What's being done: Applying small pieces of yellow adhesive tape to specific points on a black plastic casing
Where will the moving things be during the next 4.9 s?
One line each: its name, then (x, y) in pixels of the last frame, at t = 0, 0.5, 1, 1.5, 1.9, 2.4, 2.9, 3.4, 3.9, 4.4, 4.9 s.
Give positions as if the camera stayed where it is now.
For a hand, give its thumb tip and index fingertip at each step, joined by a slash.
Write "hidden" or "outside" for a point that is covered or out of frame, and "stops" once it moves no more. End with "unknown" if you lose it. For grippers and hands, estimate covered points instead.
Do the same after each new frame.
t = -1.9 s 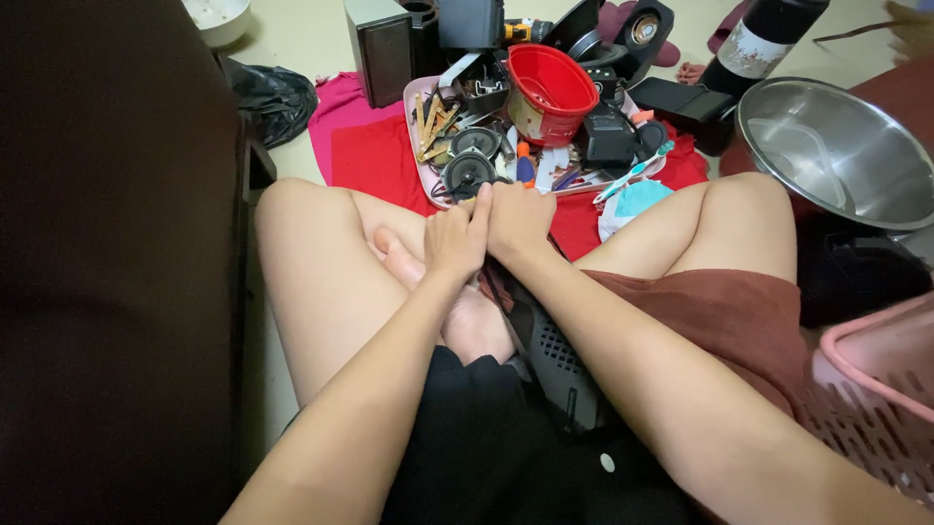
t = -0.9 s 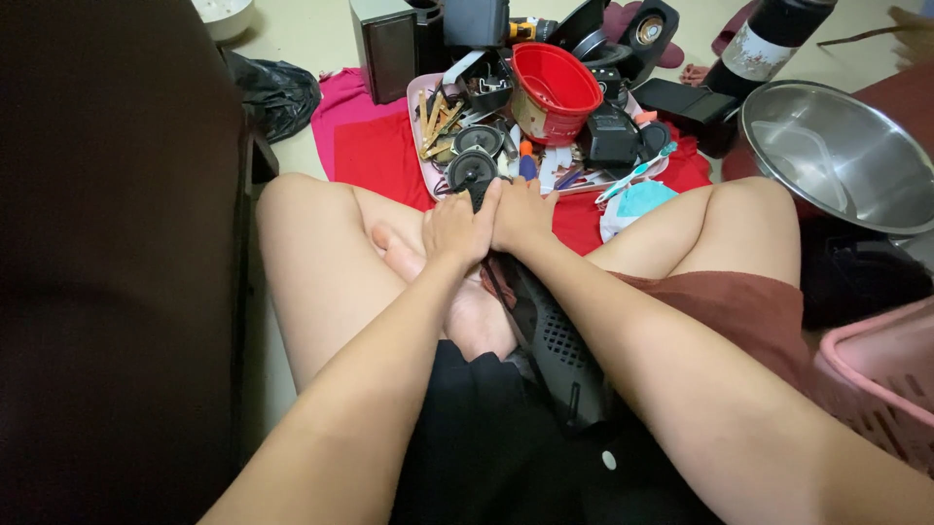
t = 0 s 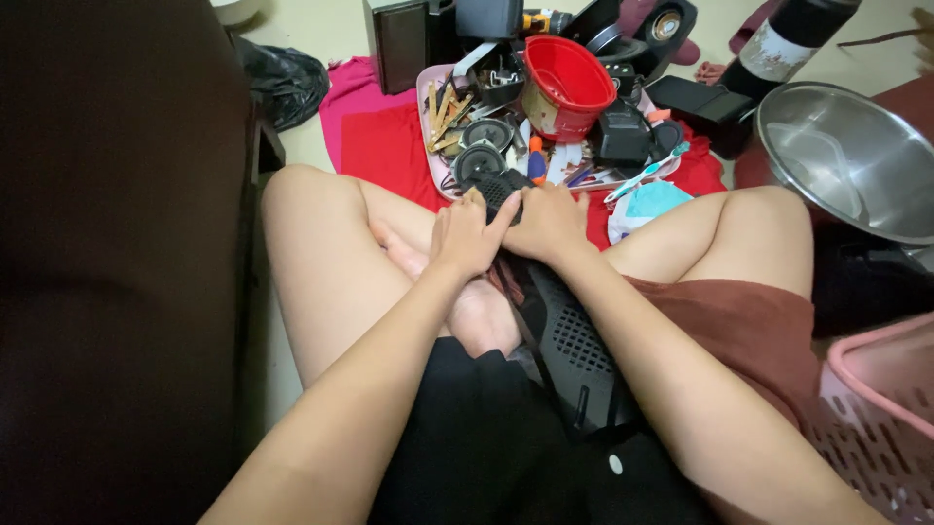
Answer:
black perforated plastic casing: (546, 290) (547, 287) (552, 292) (557, 305) (565, 301) (564, 287) (563, 280) (558, 281) (560, 275) (567, 280) (559, 274)
small yellow tape piece: hidden hidden (472, 204) (491, 242) (509, 250) (513, 260) (509, 254) hidden hidden hidden hidden
small yellow tape piece: hidden hidden hidden (536, 225) (554, 243) (561, 249) (564, 228) (568, 237) (572, 246) (576, 254) (569, 246)
left hand: (521, 196)/(482, 206) (509, 197)/(467, 197) (491, 204)/(485, 217) (532, 237)/(507, 268) (555, 255)/(528, 285) (504, 258)/(501, 245) (501, 260)/(490, 237) (493, 276)/(487, 238) (484, 241)/(483, 240) (428, 231)/(433, 235) (391, 206)/(382, 213)
right hand: (512, 204)/(526, 210) (493, 223)/(529, 199) (494, 231)/(535, 208) (523, 269)/(541, 235) (560, 259)/(549, 259) (548, 239)/(574, 211) (566, 218)/(571, 215) (567, 228)/(576, 220) (569, 232)/(576, 218) (568, 240)/(573, 228) (559, 235)/(562, 226)

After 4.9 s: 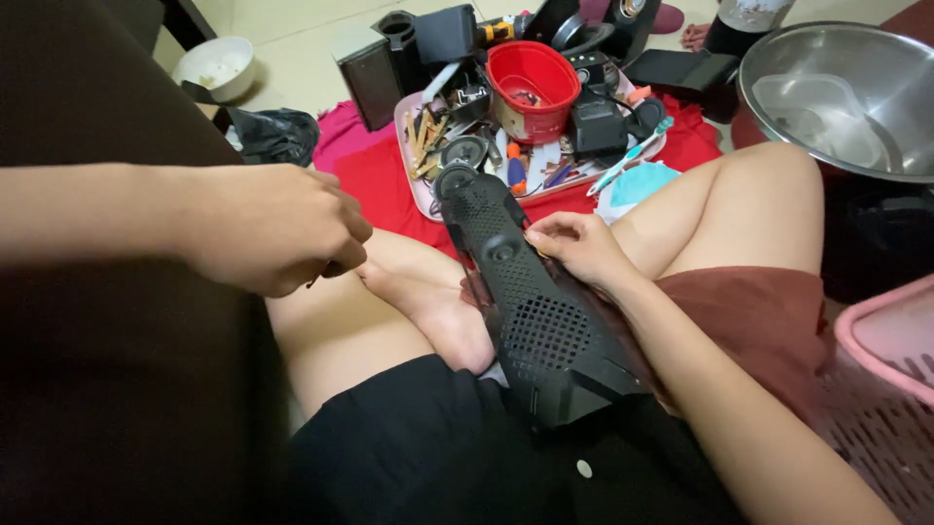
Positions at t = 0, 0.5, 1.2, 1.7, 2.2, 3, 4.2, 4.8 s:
black perforated plastic casing: (520, 283) (521, 283) (523, 289) (522, 291) (513, 284) (503, 288) (504, 293) (498, 296)
small yellow tape piece: hidden (389, 244) (479, 268) (483, 257) (486, 247) (462, 258) (476, 277) (463, 263)
small yellow tape piece: (540, 248) (543, 232) (547, 207) (526, 259) (503, 236) (500, 244) (502, 255) (497, 257)
left hand: (312, 258)/(306, 266) (375, 234)/(376, 231) (474, 281)/(460, 265) (488, 264)/(474, 251) (502, 250)/(449, 229) (467, 256)/(450, 275) (478, 266)/(467, 293) (463, 250)/(456, 285)
right hand: (527, 239)/(531, 229) (531, 237)/(535, 231) (557, 191)/(561, 190) (519, 260)/(526, 245) (496, 228)/(528, 215) (495, 240)/(507, 231) (484, 255)/(499, 231) (492, 253)/(502, 236)

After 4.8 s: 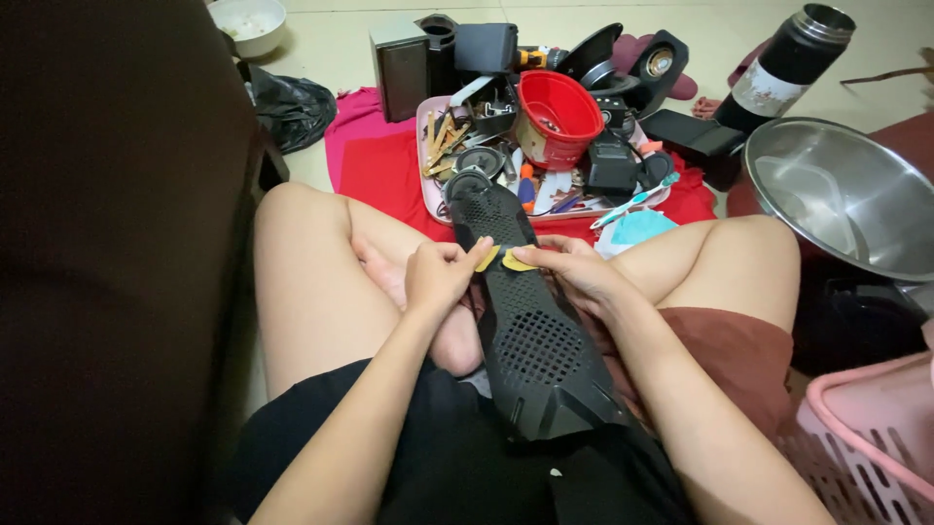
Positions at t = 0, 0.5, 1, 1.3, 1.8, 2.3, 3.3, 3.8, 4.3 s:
black perforated plastic casing: (515, 295) (523, 294) (520, 294) (524, 297) (528, 300) (535, 295) (530, 293) stops
small yellow tape piece: (486, 258) (500, 256) (500, 279) (500, 276) (505, 270) (510, 263) (489, 195) (500, 260) (493, 239)
small yellow tape piece: (518, 260) (525, 256) (531, 269) (531, 266) (533, 276) (542, 261) (533, 268) (528, 272) (517, 239)
left hand: (489, 246)/(474, 278) (506, 258)/(472, 277) (508, 277)/(473, 276) (506, 269)/(475, 279) (520, 271)/(506, 272) (541, 307)/(518, 270) (498, 202)/(500, 204) (529, 301)/(511, 269) (508, 276)/(501, 243)
right hand: (518, 254)/(524, 242) (516, 251)/(528, 250) (519, 254)/(532, 219) (522, 257)/(526, 226) (528, 266)/(530, 259) (548, 292)/(540, 251) (510, 195)/(518, 207) (539, 295)/(520, 265) (519, 266)/(517, 235)

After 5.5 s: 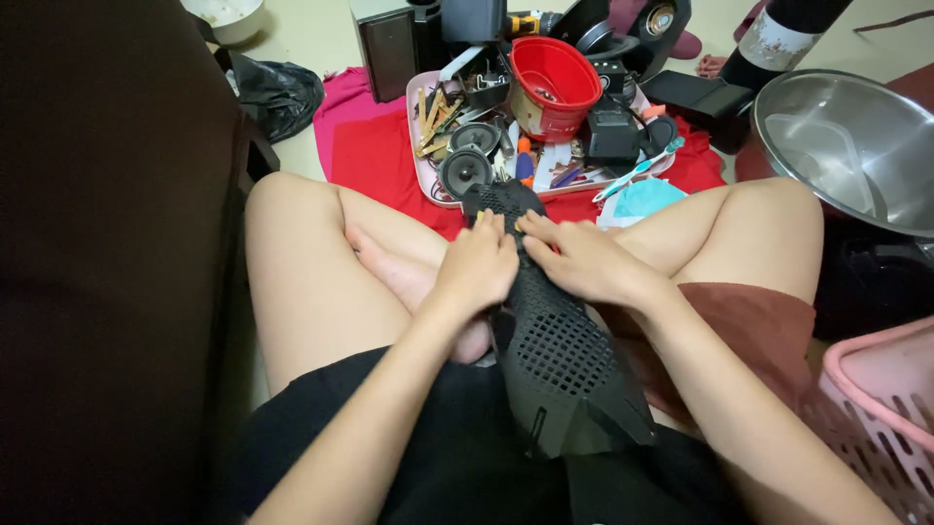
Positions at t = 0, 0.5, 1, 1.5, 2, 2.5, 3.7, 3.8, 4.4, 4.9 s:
black perforated plastic casing: (536, 295) (550, 294) (536, 289) (538, 295) (547, 307) (557, 305) (554, 295) stops
small yellow tape piece: (485, 217) (512, 261) (495, 203) (501, 211) (509, 220) (520, 283) (513, 246) (531, 253) (507, 254) (536, 276)
small yellow tape piece: (522, 223) (555, 270) hidden hidden hidden (561, 293) (549, 253) (558, 249) (564, 261) (572, 260)
left hand: (508, 239)/(499, 220) (536, 304)/(520, 268) (518, 225)/(507, 214) (511, 193)/(496, 200) (524, 242)/(522, 230) (554, 328)/(545, 304) (536, 278)/(533, 253) (528, 259)/(531, 249) (507, 248)/(497, 263) (536, 270)/(520, 290)
right hand: (534, 245)/(518, 229) (572, 297)/(547, 268) (515, 220)/(508, 212) (511, 192)/(512, 210) (533, 237)/(526, 224) (578, 332)/(564, 293) (560, 256)/(553, 259) (564, 242)/(572, 249) (568, 253)/(580, 259) (578, 247)/(591, 250)

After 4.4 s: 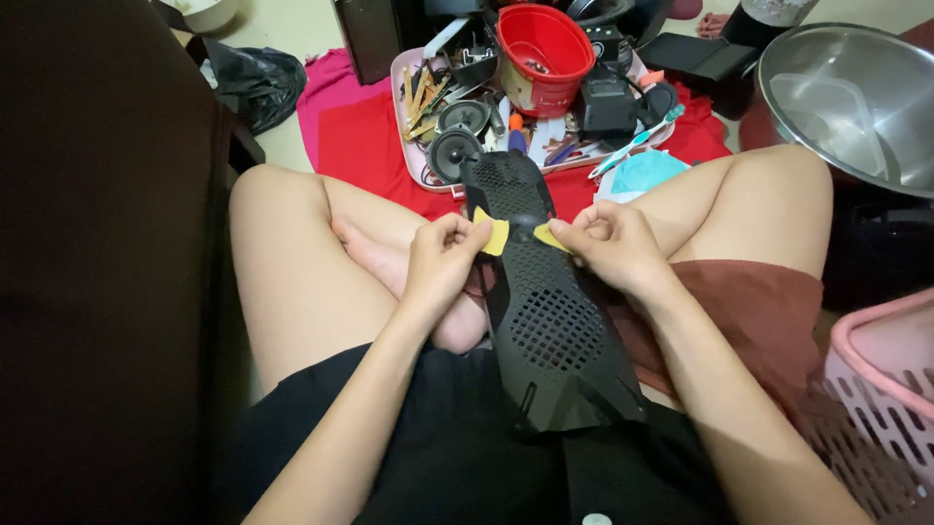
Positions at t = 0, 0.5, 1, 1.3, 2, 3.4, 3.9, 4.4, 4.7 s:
small yellow tape piece: (492, 233) (522, 254) (516, 256) (509, 246) (521, 266) (518, 252) (518, 260) (500, 224) (503, 227)
small yellow tape piece: (552, 238) (560, 236) (551, 251) (554, 262) (551, 225) (545, 230) (546, 233) (555, 265) (560, 272)
left hand: (491, 226)/(483, 243) (522, 248)/(506, 270) (519, 257)/(501, 270) (509, 248)/(490, 263) (527, 268)/(504, 273) (522, 259)/(490, 254) (526, 267)/(496, 255) (506, 222)/(483, 249) (508, 227)/(484, 247)
right hand: (556, 229)/(569, 235) (566, 222)/(580, 225) (542, 236)/(557, 234) (545, 254)/(558, 249) (553, 219)/(571, 223) (548, 220)/(564, 232) (546, 224)/(564, 233) (546, 272)/(552, 230) (549, 278)/(550, 230)

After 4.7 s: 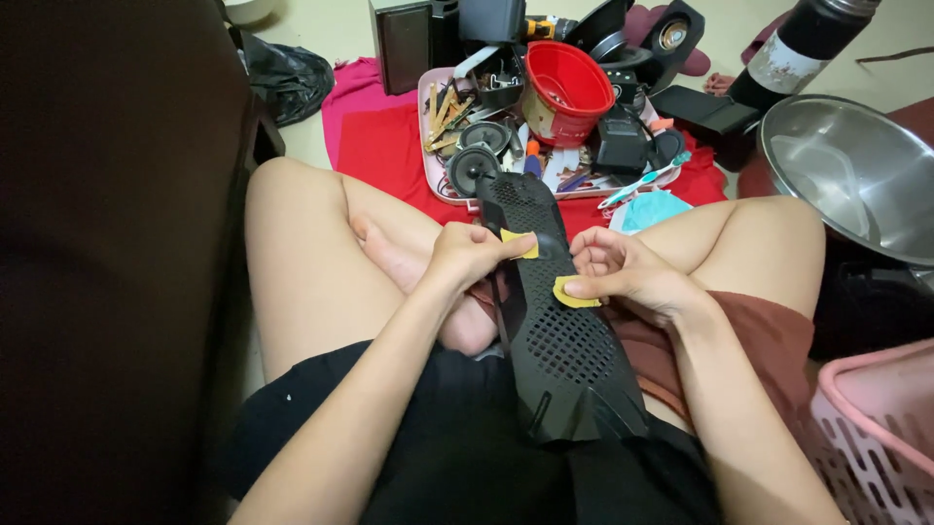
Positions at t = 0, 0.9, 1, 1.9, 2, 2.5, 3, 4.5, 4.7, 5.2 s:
small yellow tape piece: (521, 244) (530, 279) (531, 281) (527, 243) (525, 240) (517, 222) (511, 217) (538, 295) stops
small yellow tape piece: (575, 292) (562, 249) (567, 244) (561, 250) (562, 253) (568, 273) (560, 270) (546, 209) (546, 218) (531, 197)
left hand: (527, 244)/(500, 262) (534, 283)/(500, 252) (533, 283)/(498, 251) (534, 247)/(497, 256) (531, 244)/(496, 255) (525, 223)/(491, 242) (517, 218)/(486, 234) (539, 303)/(496, 273) stops
right hand: (565, 296)/(567, 252) (561, 238)/(574, 238) (567, 234)/(574, 240) (564, 244)/(570, 237) (563, 248)/(569, 238) (563, 269)/(568, 237) (561, 268)/(567, 240) (534, 207)/(562, 219) (536, 216)/(561, 217) (527, 200)/(552, 215)

